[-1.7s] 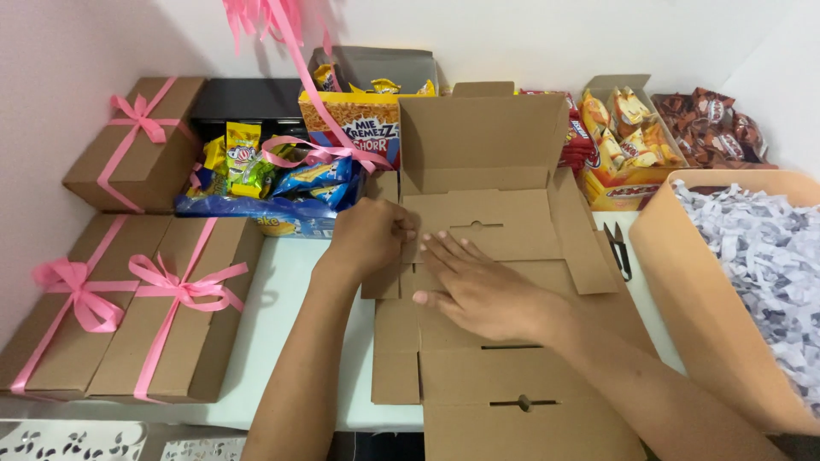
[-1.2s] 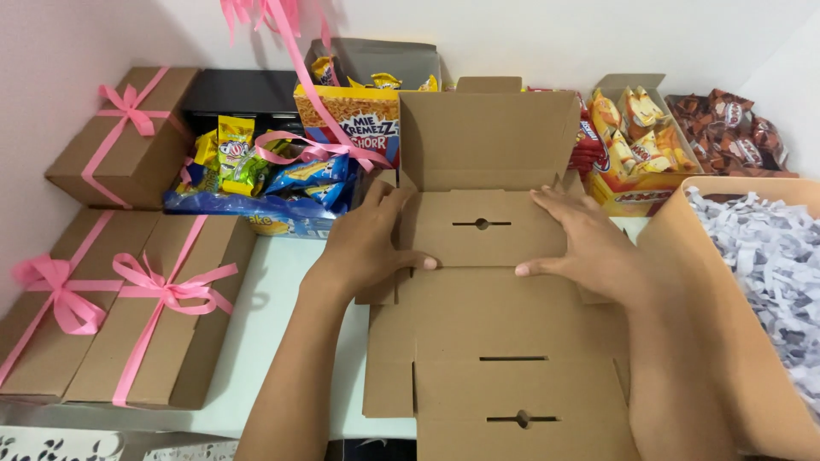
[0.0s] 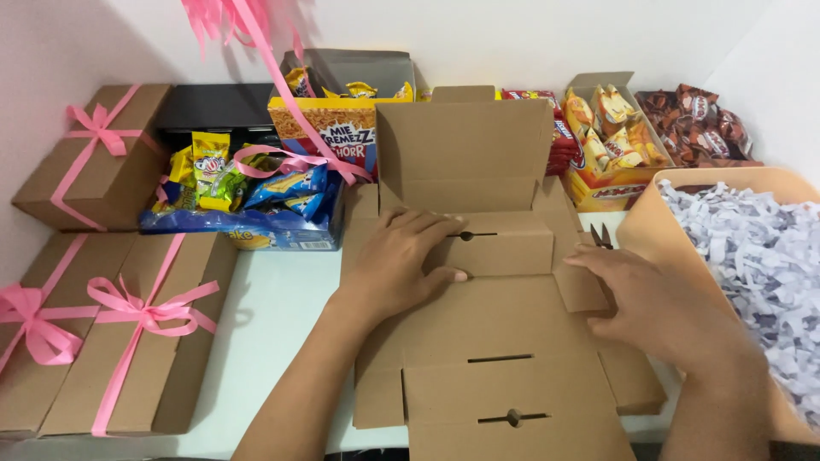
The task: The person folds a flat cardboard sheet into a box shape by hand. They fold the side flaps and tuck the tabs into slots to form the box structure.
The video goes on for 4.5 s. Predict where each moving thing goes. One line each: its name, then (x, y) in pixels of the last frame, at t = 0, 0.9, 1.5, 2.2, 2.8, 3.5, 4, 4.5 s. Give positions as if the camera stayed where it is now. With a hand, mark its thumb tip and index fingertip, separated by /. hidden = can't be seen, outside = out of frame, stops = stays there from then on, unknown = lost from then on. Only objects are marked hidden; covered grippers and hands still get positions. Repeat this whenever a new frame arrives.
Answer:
brown cardboard box sheet: (464, 223) (465, 228) (469, 232) (461, 234) stops
left hand: (463, 278)/(463, 222) (478, 247)/(453, 215) (473, 304)/(476, 302) (497, 294)/(484, 282) (538, 285)/(530, 256) (547, 279)/(549, 263) (539, 279)/(539, 261) (503, 236)/(517, 220)
right hand: (601, 326)/(570, 261) (588, 310)/(569, 264) (593, 285)/(577, 281) (563, 257)/(574, 227) (570, 271)/(551, 191) (549, 261)/(549, 248) (547, 233)/(568, 208) (508, 256)/(509, 235)

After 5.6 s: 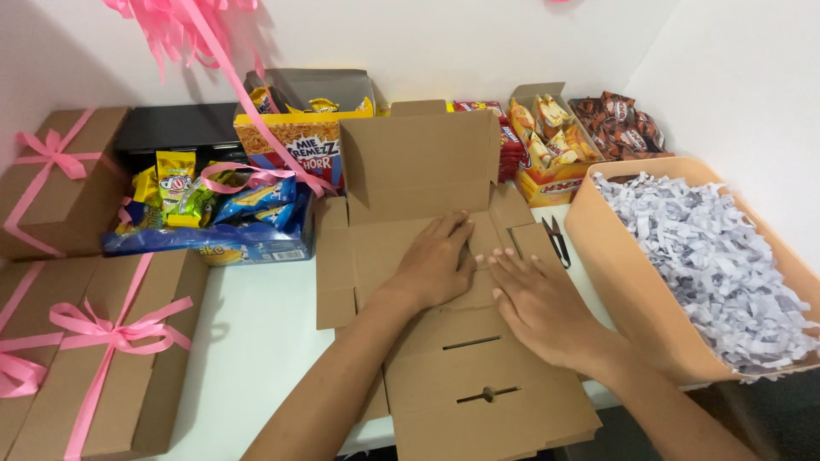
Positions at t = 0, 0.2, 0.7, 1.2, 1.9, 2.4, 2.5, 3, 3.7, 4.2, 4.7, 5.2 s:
left hand: (474, 259)/(469, 224) (474, 262)/(469, 225) (476, 264)/(469, 226) (477, 262)/(469, 224) (477, 261)/(471, 225) (476, 263)/(471, 225) (477, 262)/(471, 224) (477, 261)/(471, 224) (479, 263)/(472, 225) (478, 260)/(472, 225) (475, 261)/(471, 226) (443, 227)/(443, 202)
right hand: (494, 288)/(486, 262) (498, 277)/(489, 252) (489, 269)/(490, 246) (485, 248)/(478, 232) (494, 266)/(486, 246) (497, 269)/(490, 247) (501, 289)/(495, 264) (483, 232)/(478, 213) (494, 255)/(487, 233) (500, 270)/(492, 248) (484, 236)/(479, 226) (461, 233)/(487, 217)

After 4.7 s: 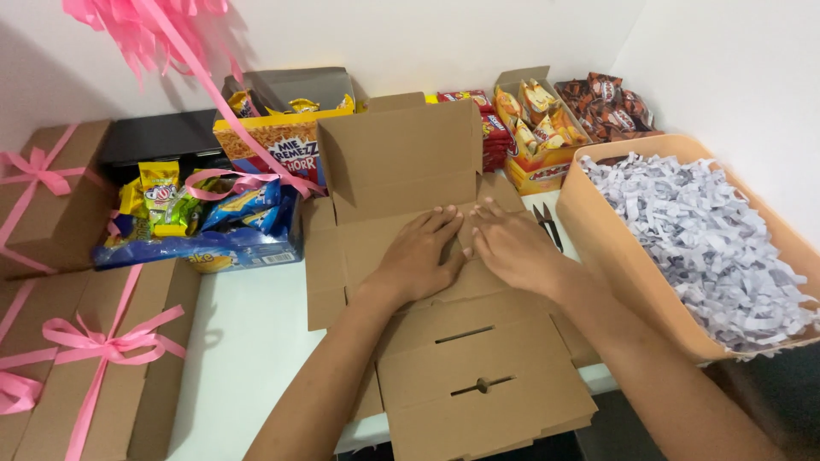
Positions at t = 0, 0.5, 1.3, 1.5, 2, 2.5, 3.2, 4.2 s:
brown cardboard box sheet: (411, 233) (412, 226) (432, 230) (432, 232) (420, 235) (424, 234) (424, 232) (435, 224)
left hand: (463, 252)/(459, 217) (427, 219)/(427, 194) (351, 248)/(326, 214) (350, 246)/(329, 214) (339, 215)/(334, 229) (352, 266)/(350, 251) (357, 247)/(344, 246) (384, 255)/(373, 258)
right hand: (472, 226)/(468, 216) (448, 224)/(475, 206) (490, 198)/(510, 179) (426, 285)/(458, 260) (395, 349)/(414, 303) (381, 275)/(416, 287) (368, 309)/(375, 281) (405, 268)/(398, 250)

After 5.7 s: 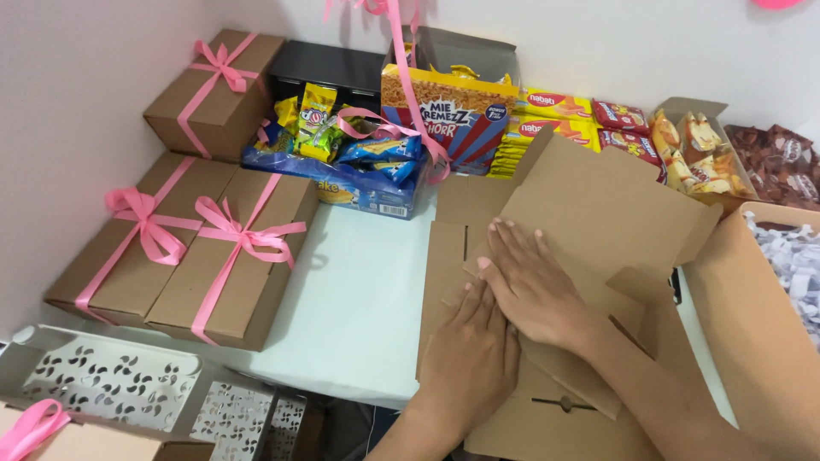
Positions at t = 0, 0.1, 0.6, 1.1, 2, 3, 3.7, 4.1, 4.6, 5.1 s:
left hand: (514, 329)/(506, 284) (516, 328)/(505, 284) (519, 330)/(507, 283) (516, 331)/(509, 284) (514, 333)/(518, 291) (523, 330)/(530, 279) (525, 329)/(529, 275) (521, 331)/(520, 290) (517, 331)/(517, 281) (514, 331)/(524, 295)
right hand: (484, 261)/(491, 228) (482, 253)/(491, 224) (492, 260)/(482, 242) (475, 267)/(473, 253) (479, 261)/(490, 239) (468, 270)/(480, 251) (469, 272)/(476, 255) (476, 252)/(479, 230) (473, 277)/(464, 266) (474, 259)/(483, 241)

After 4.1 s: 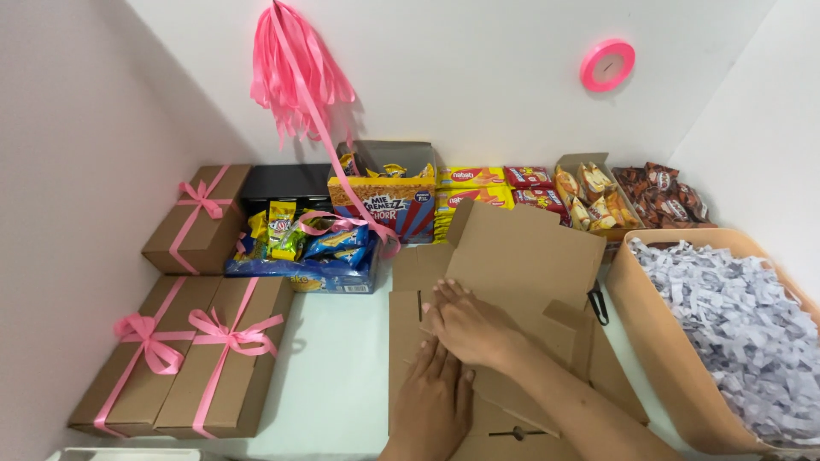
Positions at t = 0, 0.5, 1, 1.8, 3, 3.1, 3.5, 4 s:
left hand: (467, 374)/(463, 339) (466, 375)/(459, 332) (463, 376)/(467, 343) (460, 372)/(461, 326) (465, 369)/(471, 328) (460, 373)/(456, 323) (469, 372)/(468, 347) (471, 372)/(462, 334)
right hand: (430, 311)/(433, 290) (424, 335)/(421, 325) (421, 320)/(433, 301) (406, 338)/(424, 332) (419, 329)/(428, 309) (414, 338)/(425, 326) (425, 311)/(440, 285) (439, 312)/(446, 292)

